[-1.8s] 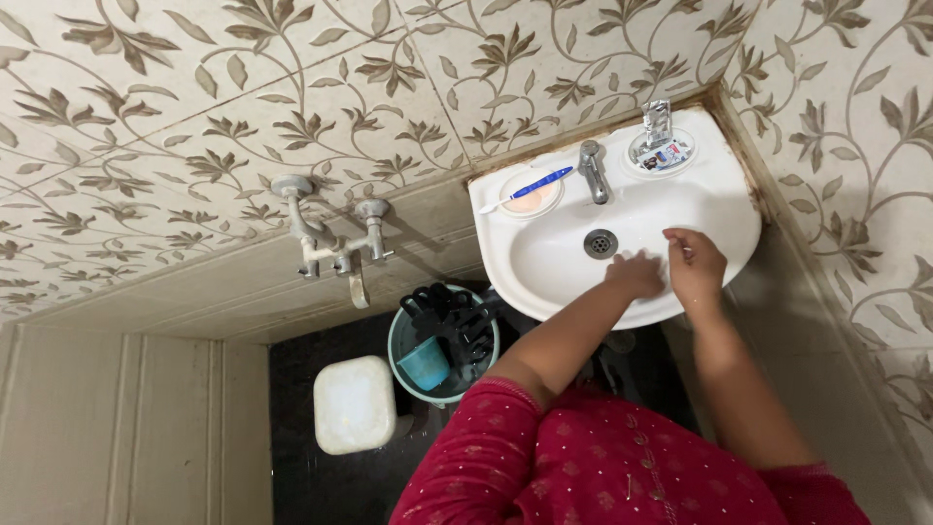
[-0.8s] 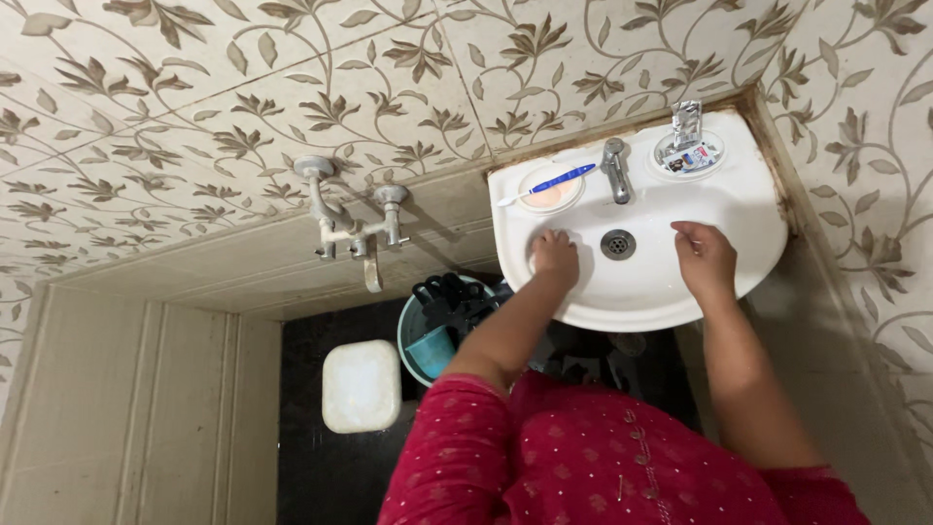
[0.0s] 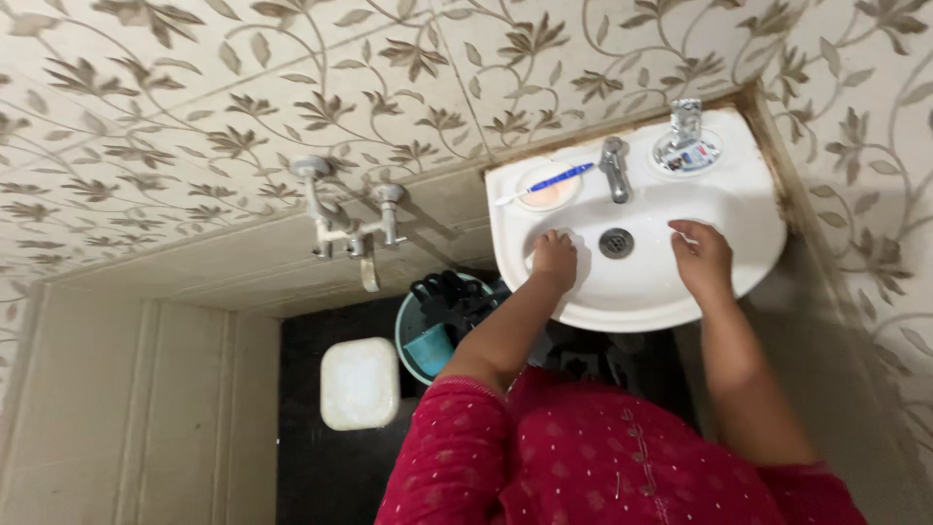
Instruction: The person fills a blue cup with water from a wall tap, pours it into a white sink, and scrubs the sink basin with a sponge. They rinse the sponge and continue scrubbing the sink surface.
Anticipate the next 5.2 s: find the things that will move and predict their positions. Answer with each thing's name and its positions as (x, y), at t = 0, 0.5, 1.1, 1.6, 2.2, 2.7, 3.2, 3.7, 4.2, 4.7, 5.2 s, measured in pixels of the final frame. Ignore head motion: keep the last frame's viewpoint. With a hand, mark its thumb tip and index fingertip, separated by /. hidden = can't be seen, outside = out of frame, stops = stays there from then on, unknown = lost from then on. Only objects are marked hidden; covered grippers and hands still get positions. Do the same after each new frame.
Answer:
white sponge pad: (561, 241) (632, 243) (734, 247) (590, 248) (626, 226) (585, 257) (619, 264) (655, 271) (560, 250) (628, 280) (651, 279)
left hand: (572, 266)/(572, 255) (632, 273)/(632, 257) (742, 241)/(730, 212) (599, 266)/(601, 252) (644, 249)/(654, 229) (599, 275)/(608, 259) (628, 279)/(638, 253) (683, 275)/(694, 247) (572, 276)/(577, 264) (650, 289)/(658, 269) (673, 277)/(682, 257)
right hand: (675, 236)/(672, 225) (701, 236)/(699, 224) (773, 234)/(762, 223) (729, 211)/(722, 202) (734, 225)/(731, 216) (698, 221)/(698, 209) (710, 220)/(710, 208) (681, 223)/(681, 212) (671, 222)/(672, 212) (687, 219)/(686, 207) (693, 221)/(692, 210)

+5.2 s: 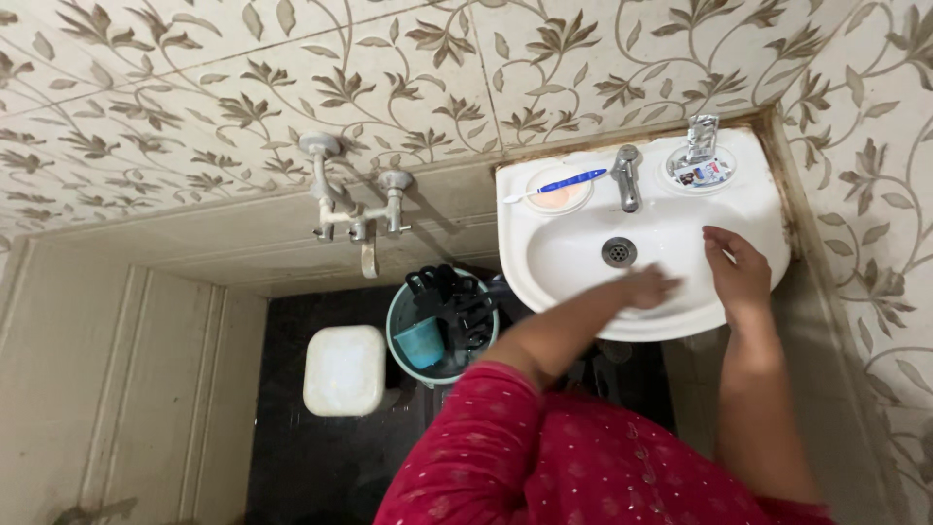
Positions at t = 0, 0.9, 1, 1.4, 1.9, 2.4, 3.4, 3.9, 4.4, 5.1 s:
white sponge pad: (655, 296) (680, 296) (686, 299) (542, 287) (678, 303) (601, 293) (670, 284) (575, 274) (642, 294) (618, 277)
left hand: (677, 296)/(688, 278) (705, 293)/(722, 270) (715, 289)/(725, 266) (565, 293)/(587, 291) (706, 298)/(720, 275) (623, 290)/(635, 280) (681, 289)/(690, 266) (589, 291)/(603, 283) (668, 281)/(674, 257) (599, 278)/(596, 246)
right hand: (707, 243)/(707, 231) (709, 235)/(707, 223) (708, 234)/(706, 222) (684, 248)/(682, 237) (717, 246)/(715, 234) (679, 247)/(678, 234) (714, 249)/(711, 237) (697, 253)/(696, 242) (694, 264)/(695, 254) (611, 285)/(630, 266)

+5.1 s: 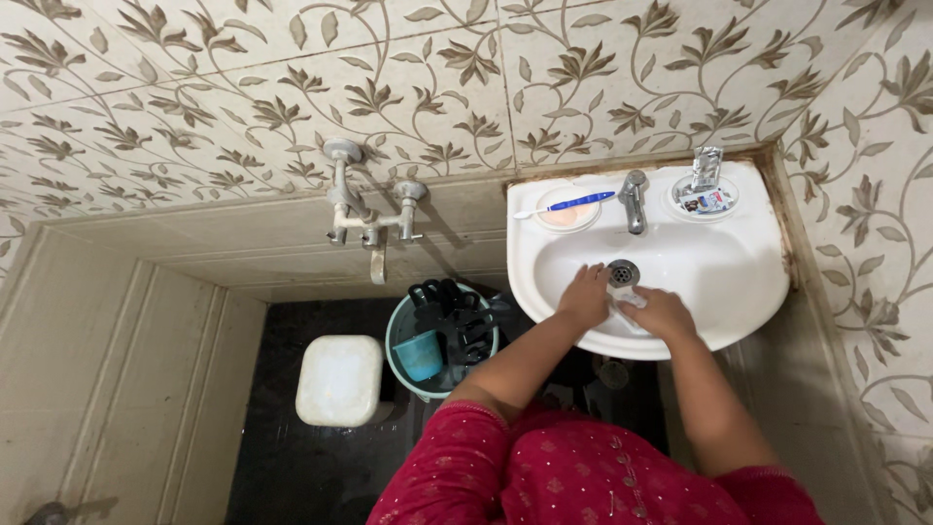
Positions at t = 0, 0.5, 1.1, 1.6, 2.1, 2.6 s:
white sponge pad: (625, 303) (641, 287) (646, 282) (640, 284) (631, 285) (650, 280)
left hand: (607, 302)/(606, 271) (612, 299)/(595, 263) (615, 291)/(594, 253) stops
right hand: (619, 310)/(638, 293) (627, 309)/(645, 277) (632, 305)/(646, 277) (628, 307)/(640, 277) (623, 309)/(632, 279) (635, 306)/(650, 275)

